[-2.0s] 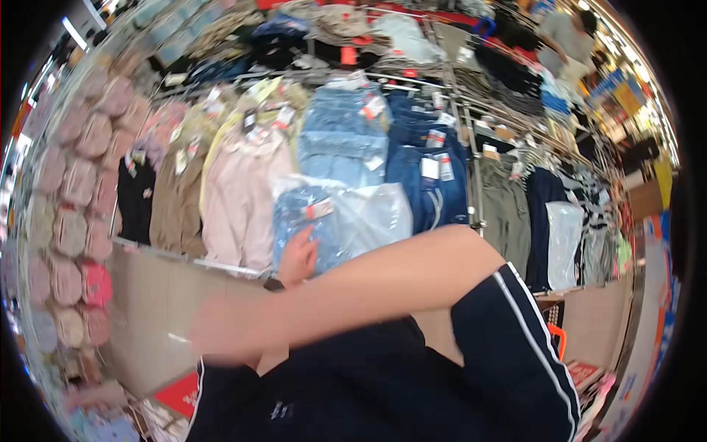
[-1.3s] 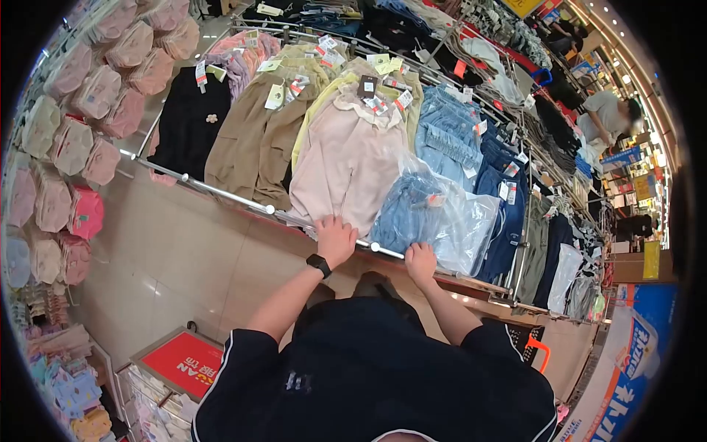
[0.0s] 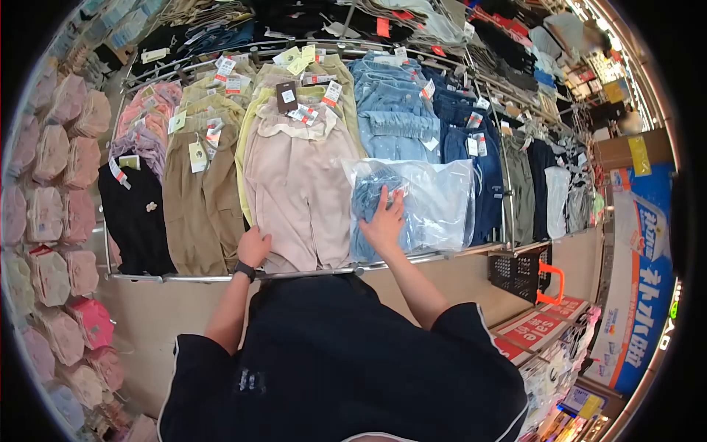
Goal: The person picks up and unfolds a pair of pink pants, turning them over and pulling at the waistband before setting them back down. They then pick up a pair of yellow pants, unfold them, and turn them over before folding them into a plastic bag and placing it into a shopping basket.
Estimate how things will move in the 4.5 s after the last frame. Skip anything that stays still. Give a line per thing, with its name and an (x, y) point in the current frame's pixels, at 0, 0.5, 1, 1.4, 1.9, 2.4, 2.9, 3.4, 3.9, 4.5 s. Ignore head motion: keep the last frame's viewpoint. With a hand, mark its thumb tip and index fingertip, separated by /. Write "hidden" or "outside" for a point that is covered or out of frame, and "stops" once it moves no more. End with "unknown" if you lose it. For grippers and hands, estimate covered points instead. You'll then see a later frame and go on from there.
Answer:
pale pink pants with white ruffled waistband: (300, 188) (302, 190) (303, 188) (304, 184) (318, 180) (309, 180) (285, 201) (297, 216) (301, 194) (319, 210)
clear plastic bag containing blue jeans: (411, 206) (421, 201) (428, 195) stops
left hand: (268, 237)/(258, 232) (250, 214)/(255, 212) (252, 221)/(266, 218) (292, 222)/(303, 218) (292, 195)/(290, 193) (283, 182)/(301, 182) (252, 193)/(262, 178) (268, 195)/(284, 205) (233, 197)/(244, 181) (269, 186)/(291, 179)
right hand: (367, 218)/(387, 188) (391, 208)/(408, 181) (332, 234)/(335, 233) (350, 196)/(345, 190) (366, 205)/(355, 193) (388, 170)/(377, 183) (324, 213)/(310, 220) (315, 216)/(299, 226) (340, 165)/(321, 166) (349, 188)/(340, 181)

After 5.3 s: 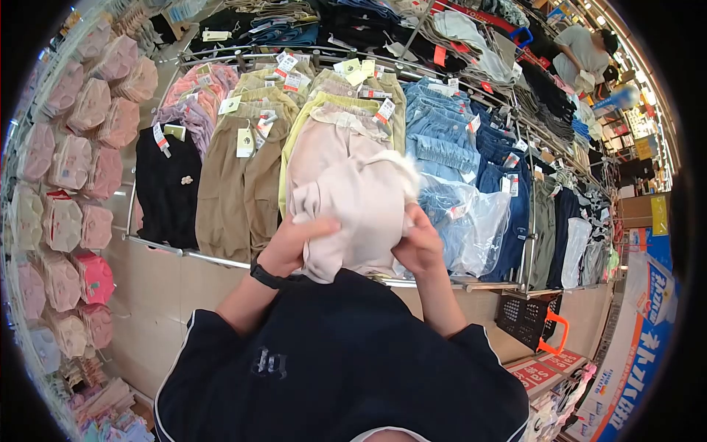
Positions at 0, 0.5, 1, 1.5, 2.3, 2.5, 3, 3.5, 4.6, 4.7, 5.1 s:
pale pink pants with white ruffled waistband: (353, 212) (360, 209) (354, 207) (368, 205) (383, 227) (366, 254) (380, 222) (387, 222) (373, 223) (377, 219) (372, 223)
left hand: (336, 222)/(340, 197) (353, 231)/(357, 219) (335, 225)/(333, 186) (334, 233)/(342, 210) (338, 222)/(342, 203) (351, 241)/(352, 181) (336, 229)/(346, 227) (338, 219)/(338, 189) (319, 230)/(326, 224) (321, 232)/(329, 224) (342, 223)/(332, 206)
right hand: (415, 227)/(405, 221) (378, 206)/(364, 201) (388, 226)/(397, 179) (403, 207)/(413, 184) (406, 234)/(400, 215) (407, 260)/(387, 260) (430, 229)/(414, 219) (414, 220)/(406, 205) (415, 242)/(403, 226) (415, 246)/(402, 232) (404, 234)/(406, 215)

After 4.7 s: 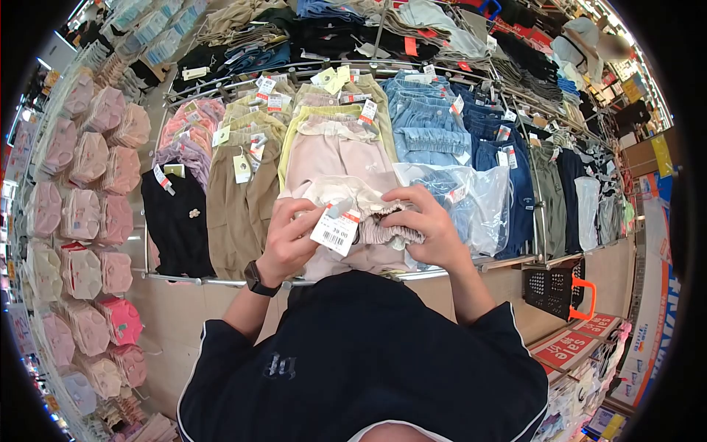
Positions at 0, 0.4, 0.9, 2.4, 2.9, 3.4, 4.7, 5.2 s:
pale pink pants with white ruffled waistband: (365, 215) (363, 220) (363, 187) (373, 162) (354, 194) (393, 223) (395, 227) (355, 215)
left hand: (316, 237)/(321, 228) (337, 226)/(324, 211) (310, 156)/(306, 139) (361, 184)/(349, 156) (315, 187)/(314, 159) (353, 241)/(350, 239) (367, 207)/(368, 202) (345, 173)/(332, 161)
right hand: (408, 234)/(390, 222) (396, 225)/(392, 206) (430, 159)/(427, 144) (376, 178)/(417, 127) (404, 179)/(399, 159) (429, 149)/(428, 144) (354, 189)/(341, 166) (394, 238)/(396, 163)

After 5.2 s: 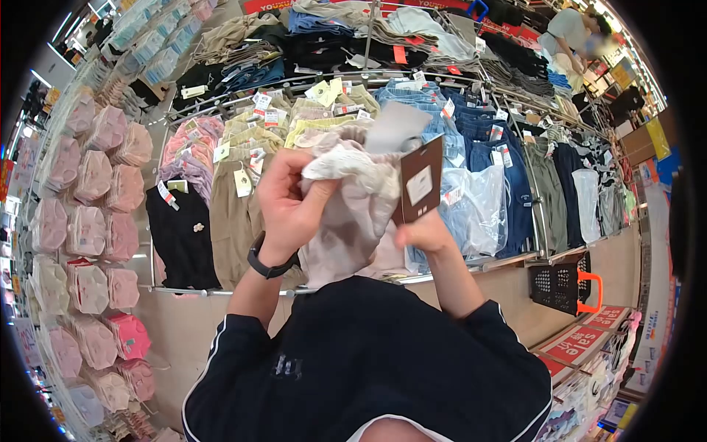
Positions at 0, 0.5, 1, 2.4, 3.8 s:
pale pink pants with white ruffled waistband: (345, 215) (358, 169) (416, 141) (408, 206) (351, 222)
left hand: (332, 176)/(319, 166) (328, 173)/(303, 146) (351, 244)/(352, 222) (325, 227)/(333, 222) (344, 223)/(353, 216)
right hand: (384, 237)/(383, 166) (366, 166)/(368, 116) (470, 94)/(461, 68) (492, 170)/(490, 157) (334, 257)/(345, 221)

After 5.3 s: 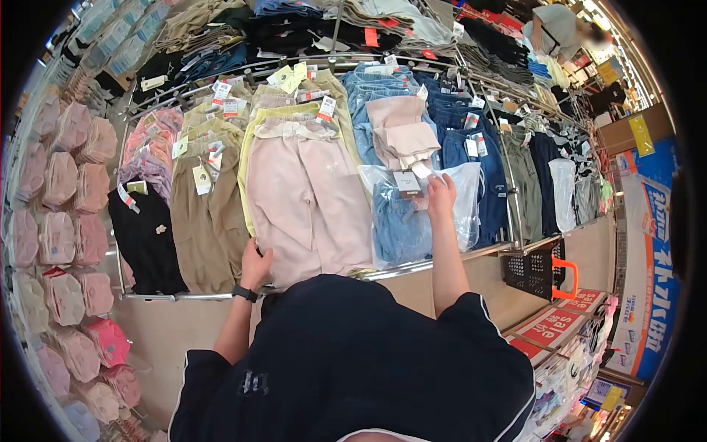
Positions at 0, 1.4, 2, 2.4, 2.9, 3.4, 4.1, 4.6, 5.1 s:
pale pink pants with white ruffled waistband: (307, 201) (291, 216) (317, 235) (297, 238) (281, 247) (332, 227) (306, 247) (308, 245) (305, 234)
left hand: (270, 250)/(255, 238) (222, 239)/(243, 226) (321, 250)/(316, 222) (268, 226)/(277, 226) (254, 220)/(271, 214) (292, 228)/(286, 220) (246, 218)/(252, 201) (252, 214)/(266, 204) (263, 232)/(264, 209)
right hand: (432, 178)/(440, 172) (332, 225)/(339, 198) (320, 224)/(313, 214) (351, 222)/(354, 222) (325, 255)/(327, 207) (356, 192)/(343, 183) (405, 260)/(358, 219) (352, 206)/(346, 191) (352, 234)/(356, 225)

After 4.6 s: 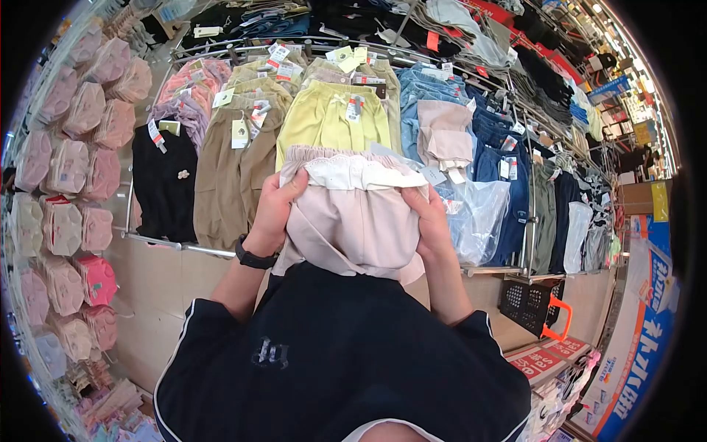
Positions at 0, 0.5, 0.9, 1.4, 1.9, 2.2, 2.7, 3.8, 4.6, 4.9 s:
pale pink pants with white ruffled waistband: (353, 215) (356, 202) (358, 208) (358, 191) (348, 194) (342, 191) (325, 194) (328, 224) (348, 206) (341, 208)
left hand: (305, 170)/(319, 165) (311, 191)/(320, 169) (339, 208)/(340, 191) (332, 189)/(327, 176) (306, 174)/(303, 171) (289, 165)/(287, 158) (264, 157)/(262, 172) (339, 194)/(350, 182) (343, 227)/(333, 187) (336, 228)/(337, 197)
right hand: (405, 187)/(400, 172) (398, 214)/(404, 206) (405, 194)/(409, 204) (391, 183)/(412, 157) (401, 190)/(419, 165) (402, 191)/(423, 162) (368, 223)/(375, 199) (365, 214)/(354, 204) (371, 186)/(357, 172) (351, 207)/(349, 184)

